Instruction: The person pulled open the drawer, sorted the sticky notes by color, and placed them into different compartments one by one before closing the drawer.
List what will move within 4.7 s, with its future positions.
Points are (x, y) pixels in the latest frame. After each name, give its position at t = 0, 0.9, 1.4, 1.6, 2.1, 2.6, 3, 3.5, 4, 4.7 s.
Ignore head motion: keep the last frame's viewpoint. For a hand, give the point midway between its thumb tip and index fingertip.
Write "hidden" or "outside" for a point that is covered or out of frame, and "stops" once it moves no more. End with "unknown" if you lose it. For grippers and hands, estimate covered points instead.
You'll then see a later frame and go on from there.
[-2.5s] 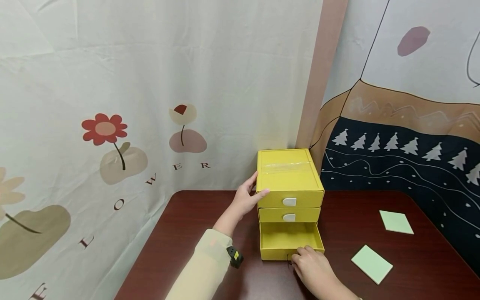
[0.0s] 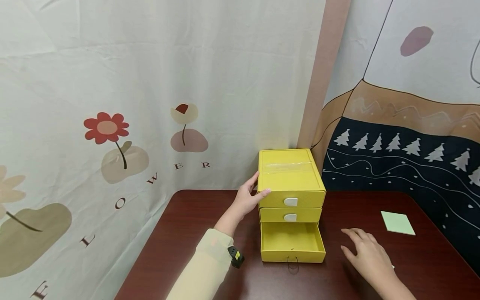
right hand: (335, 240) (360, 259) (364, 265) (364, 265) (365, 263) (364, 260) (363, 259) (364, 253) (361, 252) (357, 250)

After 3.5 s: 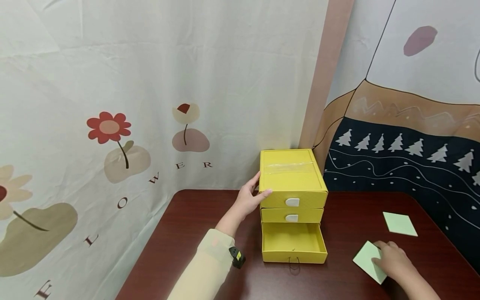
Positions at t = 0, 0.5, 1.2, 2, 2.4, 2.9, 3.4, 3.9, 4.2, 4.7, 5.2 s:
pale green sticky note pad: (371, 262) (370, 261) (367, 258) (358, 239) (350, 235) (337, 235) (325, 237) (314, 236) (307, 237) (303, 236) (303, 236)
right hand: (366, 254) (363, 252) (358, 251) (352, 242) (346, 242) (336, 243) (326, 245) (314, 244) (307, 243) (302, 242) (300, 240)

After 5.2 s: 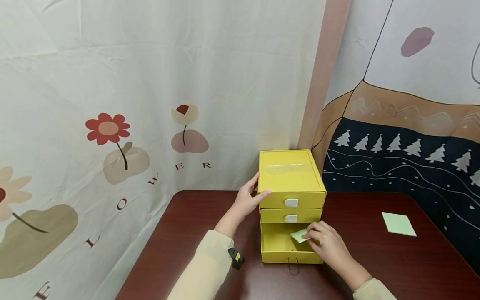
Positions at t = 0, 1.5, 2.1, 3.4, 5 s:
right hand: (299, 240) (298, 241) (297, 240) (318, 234) (390, 221)

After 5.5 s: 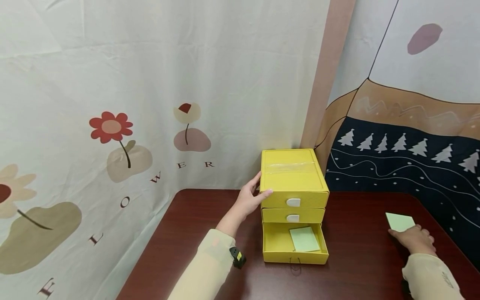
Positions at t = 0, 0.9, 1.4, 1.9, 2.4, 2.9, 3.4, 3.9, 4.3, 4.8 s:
pale green sticky note pad with white back: (399, 222) (399, 223) (397, 225) (396, 226) (395, 226) (388, 223) (381, 220) (376, 220) (372, 222) (367, 225)

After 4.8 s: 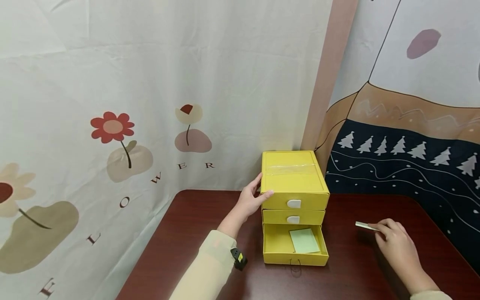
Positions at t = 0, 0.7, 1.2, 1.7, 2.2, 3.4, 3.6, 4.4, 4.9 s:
pale green sticky note pad with white back: (367, 227) (350, 228) (336, 233) (324, 236) (311, 237) (290, 236) (288, 237) stops
right hand: (369, 233) (352, 237) (338, 239) (325, 242) (312, 243) (288, 239) (287, 241) stops

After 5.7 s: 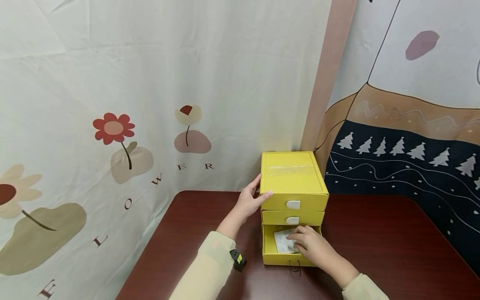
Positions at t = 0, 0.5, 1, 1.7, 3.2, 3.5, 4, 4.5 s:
yellow drawer with wire loop handle: (293, 251) (293, 251) (293, 251) (293, 249) (292, 239) (292, 238) (292, 238) hidden
right hand: (284, 243) (290, 250) (302, 260) (303, 254) (301, 241) (301, 244) (299, 252) unknown

